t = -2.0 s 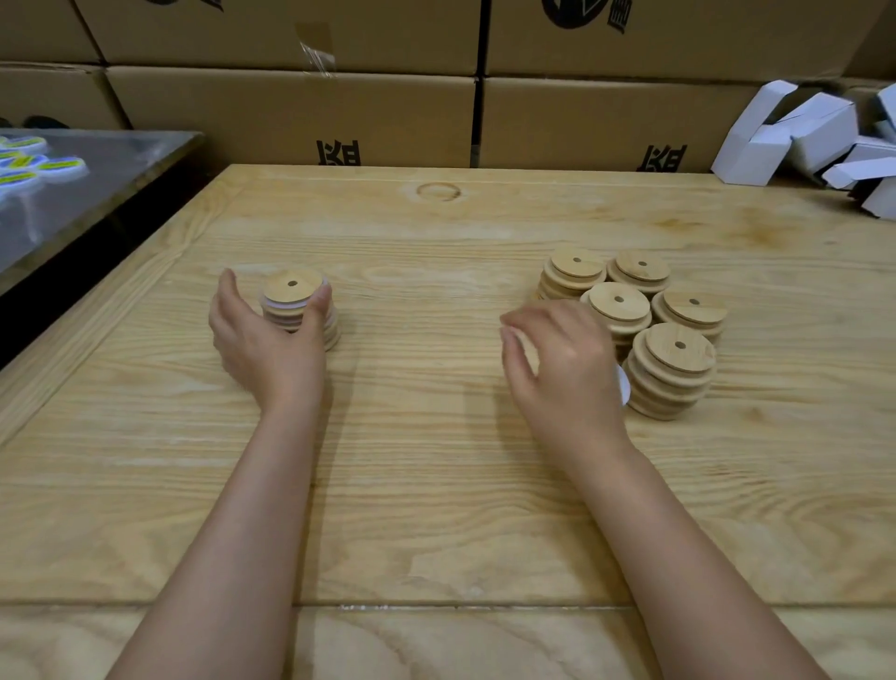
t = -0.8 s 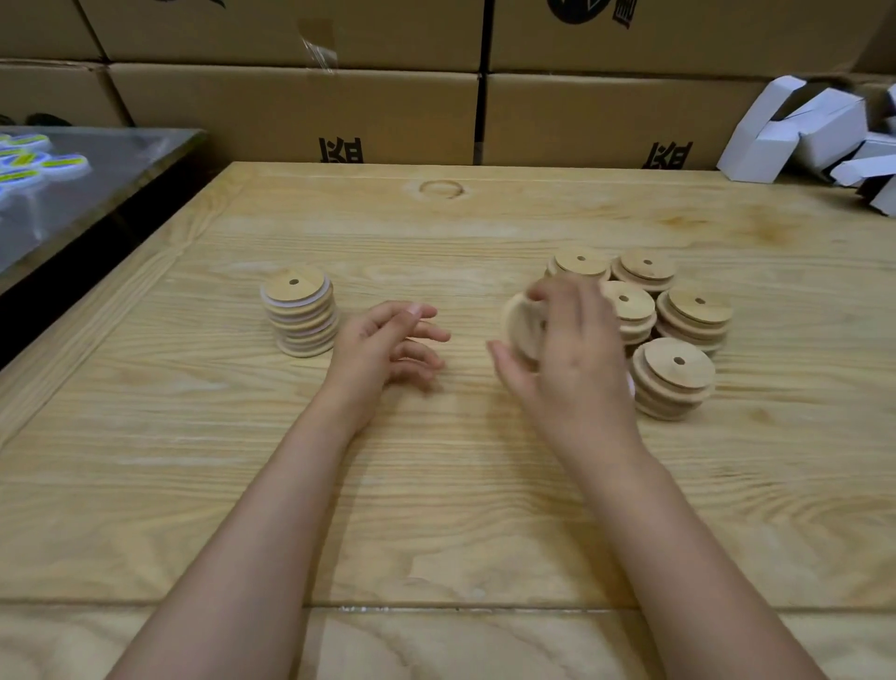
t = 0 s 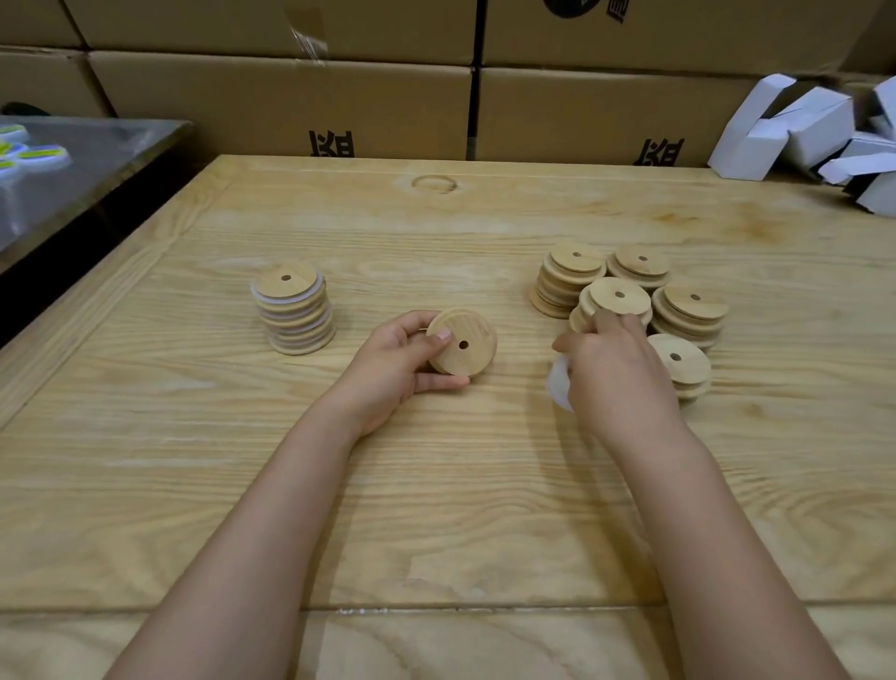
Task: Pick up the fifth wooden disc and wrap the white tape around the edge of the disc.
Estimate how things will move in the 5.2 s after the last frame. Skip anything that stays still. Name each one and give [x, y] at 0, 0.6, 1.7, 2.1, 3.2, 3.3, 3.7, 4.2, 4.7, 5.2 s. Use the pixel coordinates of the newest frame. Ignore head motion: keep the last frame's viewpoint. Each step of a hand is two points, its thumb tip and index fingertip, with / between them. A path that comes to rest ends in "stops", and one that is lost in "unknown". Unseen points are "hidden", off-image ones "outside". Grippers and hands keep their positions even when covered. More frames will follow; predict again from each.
wooden disc with center hole: [462, 344] [462, 343] [474, 355] [477, 358] [472, 349] [473, 351] [473, 349] [476, 351] [470, 336] [467, 330]
translucent white tape ring: [578, 379] [582, 355] [481, 356] [480, 363] [476, 355] [476, 356] [476, 353] [478, 354] [471, 339] [469, 332]
left hand: [449, 331]/[463, 325] [451, 330]/[463, 314] [475, 352]/[462, 333] [464, 338]/[456, 338] [441, 330]/[440, 336] [441, 331]/[442, 338] [439, 335]/[440, 338] [465, 358]/[462, 321] [459, 346]/[454, 330] [455, 336]/[454, 318]
right hand: [585, 361]/[562, 340] [607, 345]/[591, 333] [495, 332]/[497, 335] [498, 332]/[497, 335] [502, 330]/[502, 337] [503, 330]/[503, 338] [504, 330]/[503, 338] [504, 332]/[500, 335] [503, 322]/[504, 325] [502, 322]/[503, 323]

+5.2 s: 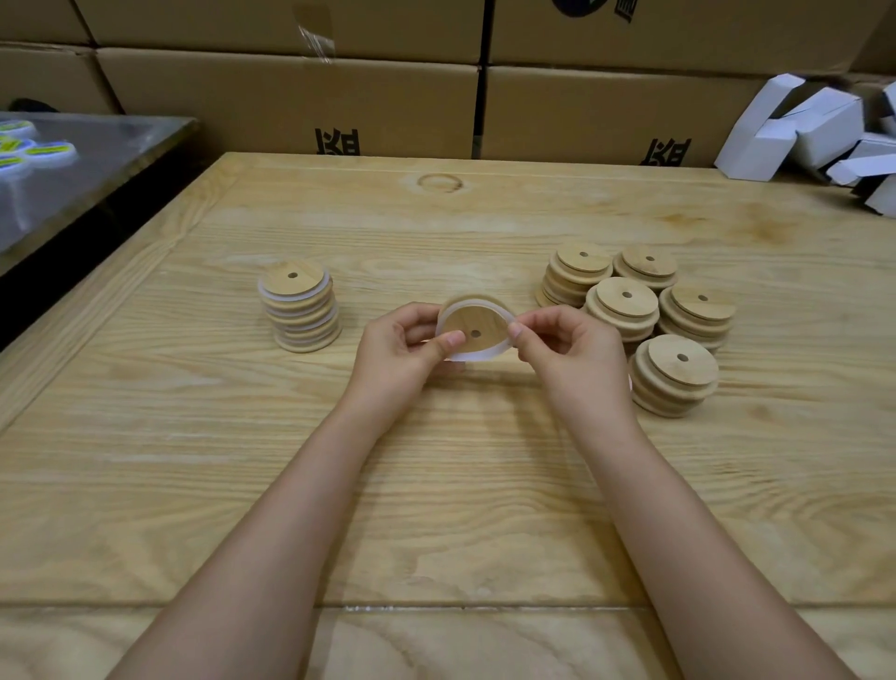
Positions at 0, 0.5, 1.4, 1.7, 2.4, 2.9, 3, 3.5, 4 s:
wooden disc with center hole: [475, 329] [475, 353] [465, 344] [463, 331] [469, 350] [467, 352] stops
translucent white tape ring: [476, 331] [473, 354] [468, 347] [466, 332] [469, 353] [468, 355] stops
left hand: [461, 335]/[461, 317] [471, 329]/[470, 322] [453, 323]/[456, 309] [450, 315]/[439, 304] [488, 359]/[492, 321] [477, 359]/[491, 332] stops
right hand: [509, 321]/[511, 323] [492, 325]/[496, 329] [494, 329]/[495, 331] [494, 333]/[499, 340] [497, 338]/[495, 335] [494, 335]/[498, 338] [492, 338]/[496, 344] [484, 339]/[484, 343] [486, 344]/[487, 348]

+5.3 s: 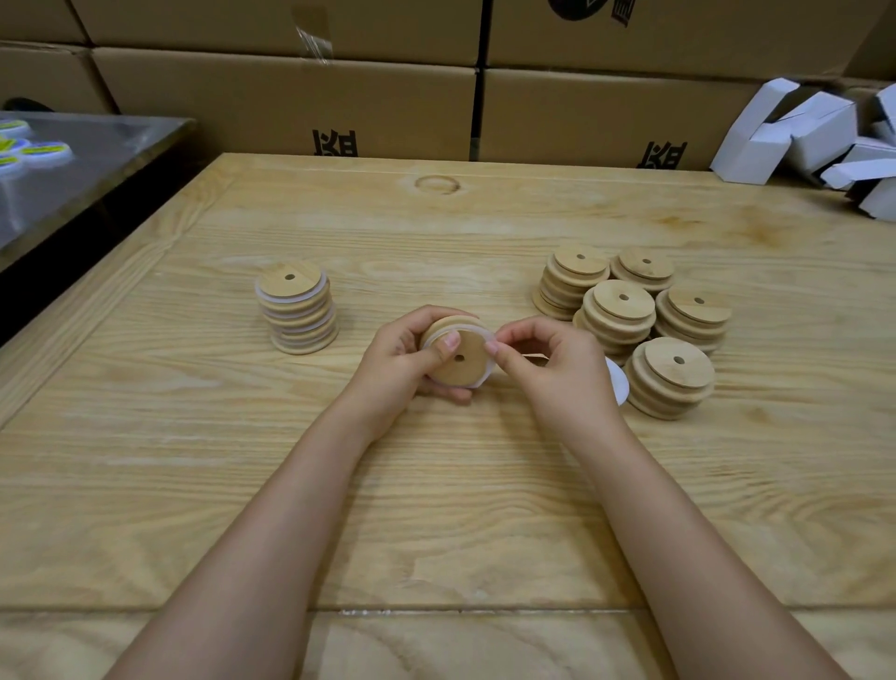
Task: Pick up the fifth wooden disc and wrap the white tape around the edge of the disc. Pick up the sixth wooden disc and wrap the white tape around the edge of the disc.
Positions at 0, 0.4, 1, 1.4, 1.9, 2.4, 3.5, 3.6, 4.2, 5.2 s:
wooden disc with center hole: [458, 353] [456, 352] [449, 342] [450, 346] [434, 351] [437, 361] [401, 326] [406, 331] hidden [372, 316]
translucent white tape ring: [461, 355] [460, 355] [452, 342] [452, 348] [435, 351] [436, 361] [401, 331] [405, 335] hidden [371, 319]
left hand: [462, 339]/[475, 327] [455, 332]/[468, 322] [441, 318]/[458, 308] [446, 315]/[469, 323] [436, 326]/[465, 332] [447, 334]/[472, 347] [434, 337]/[377, 288] [437, 339]/[379, 292] [406, 341]/[414, 327] [430, 339]/[436, 331]
right hand: [485, 341]/[490, 344] [485, 337]/[491, 343] [480, 342]/[485, 350] [479, 342]/[483, 349] [490, 346]/[474, 337] [495, 349]/[475, 345] [482, 349]/[472, 346] [481, 350]/[473, 349] [482, 352]/[474, 351] [610, 339]/[616, 307]

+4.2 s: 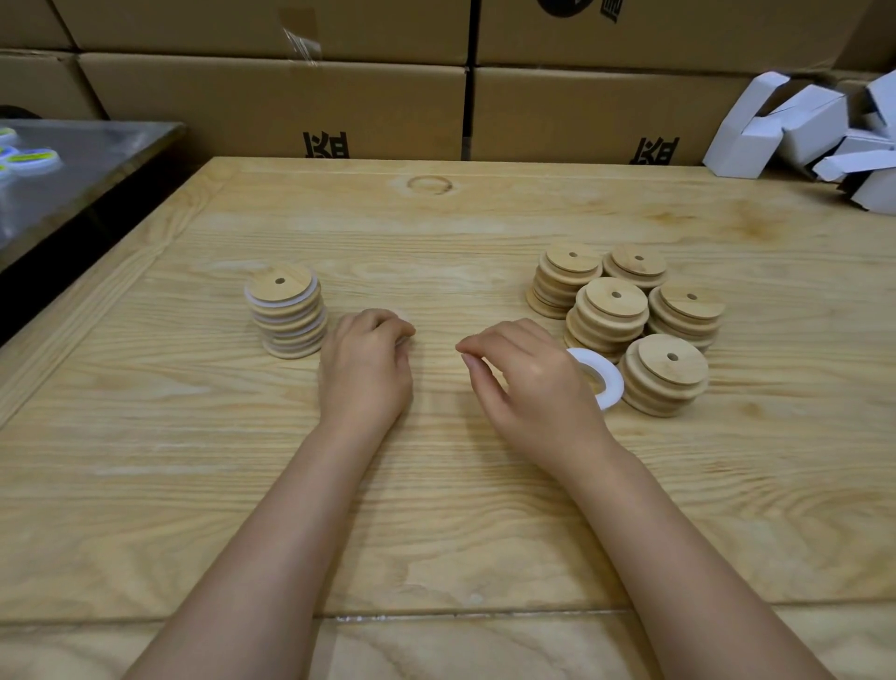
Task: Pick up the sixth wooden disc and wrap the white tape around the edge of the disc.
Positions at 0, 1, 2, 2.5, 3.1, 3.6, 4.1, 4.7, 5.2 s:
wooden disc with center hole: [615, 299] [613, 299] [472, 337] [462, 335] [462, 338] [461, 338] [462, 337] [468, 340] [475, 354]
translucent white tape ring: [589, 377] [589, 377] [589, 377] [589, 377] [589, 377] [580, 378] [577, 361] [508, 316] [483, 359]
left hand: [399, 342]/[406, 329] [423, 340]/[429, 332] [457, 327]/[477, 327] [455, 337]/[467, 324] [455, 339]/[465, 323] [455, 338]/[465, 322] [456, 339]/[466, 321] [449, 324]/[466, 314] [460, 329]/[465, 328]
right hand: [474, 353]/[467, 352] [604, 336]/[609, 304] [480, 363]/[469, 315] [556, 356]/[531, 326] [597, 363]/[575, 353] [601, 362]/[583, 352] [614, 345]/[604, 334] [535, 305]/[536, 300] [491, 328]/[497, 330]

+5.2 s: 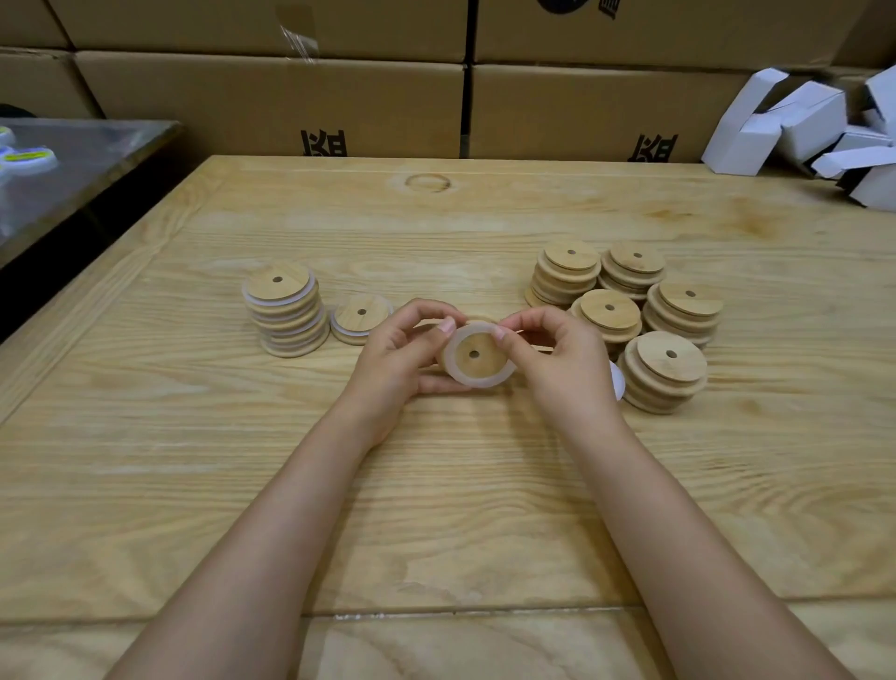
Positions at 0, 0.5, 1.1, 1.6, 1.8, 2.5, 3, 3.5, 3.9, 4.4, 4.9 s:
wooden disc with center hole: [473, 352] [473, 356] [474, 359] [469, 355] [468, 356] [470, 353] [474, 350] [464, 334] [460, 330] [468, 345] [453, 330]
translucent white tape ring: [480, 356] [479, 356] [477, 357] [472, 354] [470, 355] [470, 357] [473, 350] [465, 335] [462, 332] [468, 346] [454, 334]
left hand: [458, 327]/[463, 325] [461, 333]/[451, 334] [459, 332]/[459, 334] [452, 327]/[442, 338] [449, 325]/[443, 336] [442, 329]/[438, 339] [452, 349]/[445, 318] [439, 340]/[442, 317] [439, 340]/[444, 320] [467, 336]/[468, 324] [450, 329]/[451, 314]

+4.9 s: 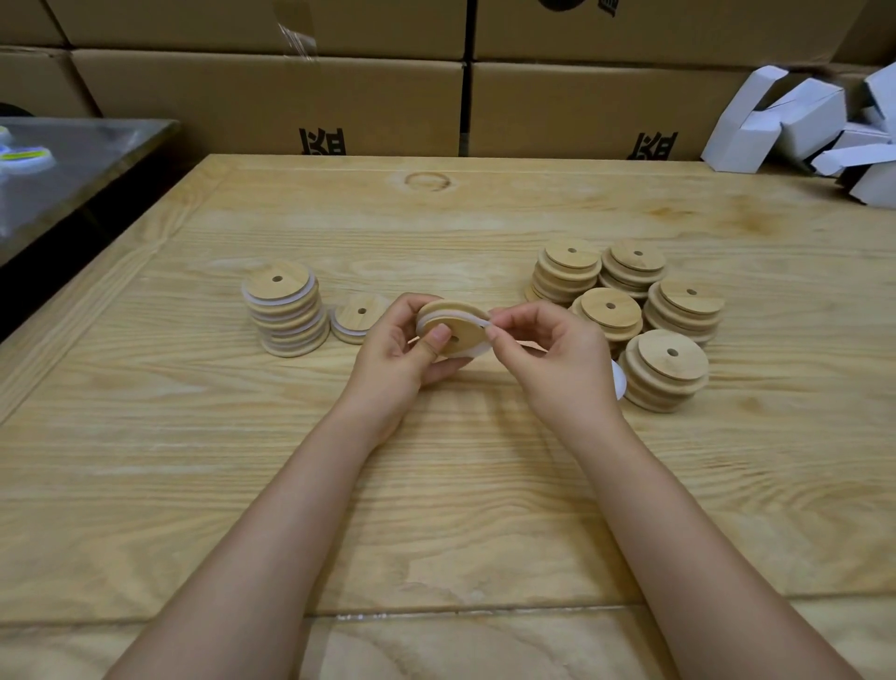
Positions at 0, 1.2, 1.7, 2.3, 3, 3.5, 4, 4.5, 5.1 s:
wooden disc with center hole: [454, 329] [456, 334] [472, 359] [459, 336] [459, 335] [455, 340] [441, 345] [426, 361] [426, 360]
translucent white tape ring: [455, 334] [457, 338] [470, 352] [461, 339] [461, 335] [457, 340] [444, 347] [426, 362] [426, 362]
left hand: [450, 328]/[451, 313] [450, 337]/[449, 313] [475, 347]/[477, 337] [457, 336]/[461, 316] [458, 337]/[452, 321] [454, 328]/[459, 319] [440, 325]/[461, 323] [442, 340]/[452, 358] [440, 338]/[446, 355]
right hand: [485, 328]/[487, 326] [486, 329]/[484, 324] [484, 336]/[482, 329] [491, 326]/[485, 323] [492, 324]/[491, 325] [491, 318]/[489, 323] [494, 331]/[486, 331] [485, 334]/[467, 341] [468, 349]/[462, 358]

